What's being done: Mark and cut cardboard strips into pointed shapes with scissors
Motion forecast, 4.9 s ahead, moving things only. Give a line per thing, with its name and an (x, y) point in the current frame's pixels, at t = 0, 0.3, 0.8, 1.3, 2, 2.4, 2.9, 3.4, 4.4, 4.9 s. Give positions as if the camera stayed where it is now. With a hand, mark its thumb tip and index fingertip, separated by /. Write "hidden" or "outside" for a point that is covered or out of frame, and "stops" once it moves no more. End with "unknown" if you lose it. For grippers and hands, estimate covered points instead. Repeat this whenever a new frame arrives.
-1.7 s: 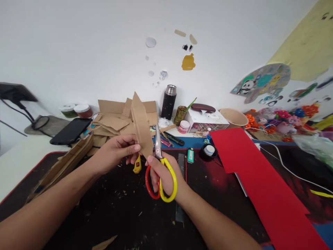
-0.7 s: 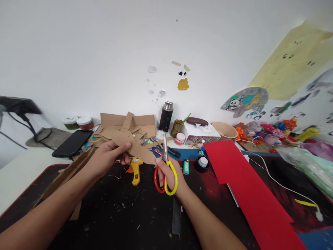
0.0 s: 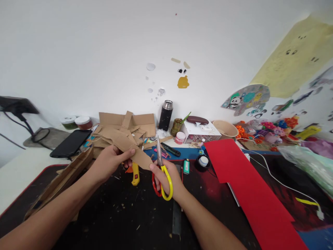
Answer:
pointed cardboard strip: (130, 149) (130, 148) (99, 129) (96, 127) (126, 142) (129, 146) (148, 150) (160, 140) (164, 140) (161, 142)
red and yellow scissors: (161, 171) (161, 171) (160, 174) (146, 183) (167, 166) (166, 172) (170, 178) stops
left hand: (139, 151)/(134, 157) (143, 154)/(138, 160) (116, 132)/(111, 137) (108, 129)/(104, 134) (135, 147)/(129, 152) (140, 150)/(133, 157) (157, 155)/(149, 161) (154, 151)/(152, 155) (159, 162)/(161, 166) (159, 161)/(161, 163)
right hand: (146, 163)/(152, 169) (146, 164)/(152, 169) (143, 170)/(148, 177) (133, 188)/(137, 185) (162, 162)/(167, 161) (161, 174)/(165, 170) (164, 168)/(163, 165) (166, 152)/(167, 159) (169, 150)/(169, 158) (166, 150)/(167, 158)

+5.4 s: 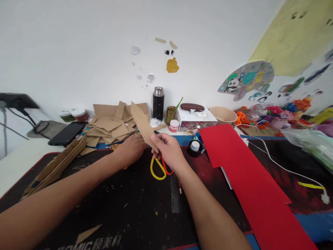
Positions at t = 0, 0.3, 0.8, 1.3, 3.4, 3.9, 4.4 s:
pointed cardboard strip: (144, 127) (145, 126) (143, 131) (138, 138) (145, 129) (142, 132) (137, 135)
boat-shaped cardboard hull: (56, 167) (56, 167) (56, 167) (56, 167) (56, 167) (57, 162) (61, 144)
left hand: (148, 149)/(151, 149) (139, 148)/(141, 148) (98, 211)/(110, 210) (76, 206)/(96, 202) (64, 134)/(61, 136) (67, 159)/(66, 159) (77, 145)/(77, 145)
right hand: (149, 134)/(153, 143) (150, 134)/(153, 143) (147, 136)/(152, 146) (141, 143)/(148, 150) (148, 135)/(153, 144) (145, 138)/(151, 147) (141, 142)/(147, 150)

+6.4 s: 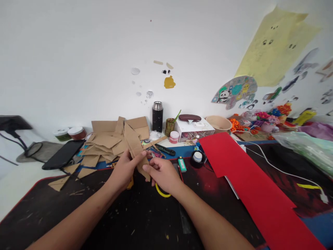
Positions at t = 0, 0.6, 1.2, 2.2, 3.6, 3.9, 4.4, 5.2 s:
pointed cardboard strip: (136, 149) (131, 147) (127, 145) (135, 146) (138, 149) (137, 150) (140, 151) (145, 148)
boat-shaped cardboard hull: (133, 153) (130, 151) (126, 149) (133, 150) (135, 152) (134, 153) (137, 153) (139, 150)
left hand: (149, 150)/(146, 149) (142, 145)/(141, 146) (139, 143)/(138, 148) (143, 144)/(142, 146) (146, 151)/(144, 147) (145, 151)/(141, 146) (145, 150)/(144, 146) (140, 151)/(146, 145)
right hand: (142, 167)/(146, 172) (145, 158)/(146, 168) (145, 161)/(143, 166) (138, 166)/(143, 169) (137, 169)/(141, 170) (140, 161)/(144, 167) (143, 158)/(147, 167) (147, 155)/(146, 169)

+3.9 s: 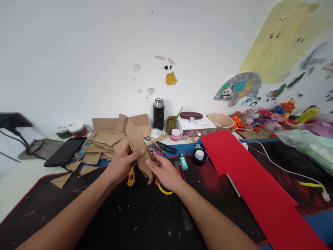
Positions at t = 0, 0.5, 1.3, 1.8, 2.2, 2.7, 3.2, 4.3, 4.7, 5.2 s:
pointed cardboard strip: (139, 148) (141, 149) (147, 146) (149, 146) (152, 146) (152, 148) (154, 149) (154, 147) (156, 147) (157, 149)
boat-shaped cardboard hull: (136, 151) (138, 152) (141, 148) (143, 146) (147, 146) (145, 148) (146, 148) (147, 149) (148, 149) (148, 152)
left hand: (147, 149)/(143, 144) (147, 148)/(146, 144) (142, 149)/(147, 143) (147, 153)/(150, 142) (147, 151)/(148, 141) (151, 154)/(151, 146) (150, 153)/(151, 144) (146, 154)/(147, 145) (150, 153)/(150, 146) (157, 167)/(154, 148)
right hand: (142, 159)/(145, 165) (145, 157)/(148, 165) (149, 153)/(147, 167) (147, 154)/(148, 167) (147, 155)/(146, 159) (149, 153)/(148, 157) (150, 153)/(158, 159) (149, 156)/(153, 159) (149, 156)/(149, 157) (150, 154)/(153, 157)

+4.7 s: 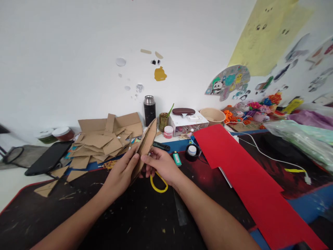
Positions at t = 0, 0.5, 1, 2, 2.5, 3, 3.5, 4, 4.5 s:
pointed cardboard strip: (147, 146) (147, 148) (147, 148) (149, 147) (144, 152) (146, 150) (146, 146) (148, 143) (144, 150)
left hand: (140, 152)/(142, 146) (148, 166)/(145, 147) (148, 164)/(147, 146) (134, 147)/(135, 145) (140, 151)/(141, 145) unknown
right hand: (138, 156)/(141, 156) (139, 154)/(145, 157) (146, 149)/(147, 158) (150, 146)/(156, 151) (145, 150)/(152, 155) (146, 149)/(151, 154) (141, 152)/(146, 153) (138, 153)/(145, 156) (135, 157)/(143, 157)

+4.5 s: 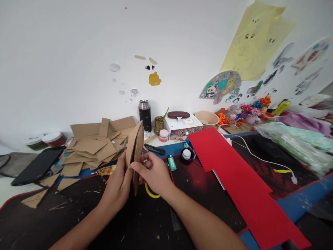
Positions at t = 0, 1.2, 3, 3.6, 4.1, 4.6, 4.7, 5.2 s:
pointed cardboard strip: (138, 156) (140, 164) (131, 178) (130, 180) (128, 190) (135, 184) (135, 182) (122, 162)
boat-shaped cardboard hull: (132, 151) (129, 149) (71, 185) (78, 187) (50, 210) stops
left hand: (133, 162)/(132, 149) (126, 153)/(129, 147) (55, 190)/(59, 190) (69, 191)/(68, 184) (118, 178)/(129, 172) (132, 175)/(144, 170) (130, 175)/(141, 169) (123, 156)/(116, 162)
right hand: (129, 163)/(138, 163) (128, 164)/(134, 165) (115, 187)/(126, 183) (115, 186)/(126, 184) (115, 196)/(127, 193) (131, 181)/(133, 185) (131, 179)/(132, 184) (125, 171)/(132, 177)

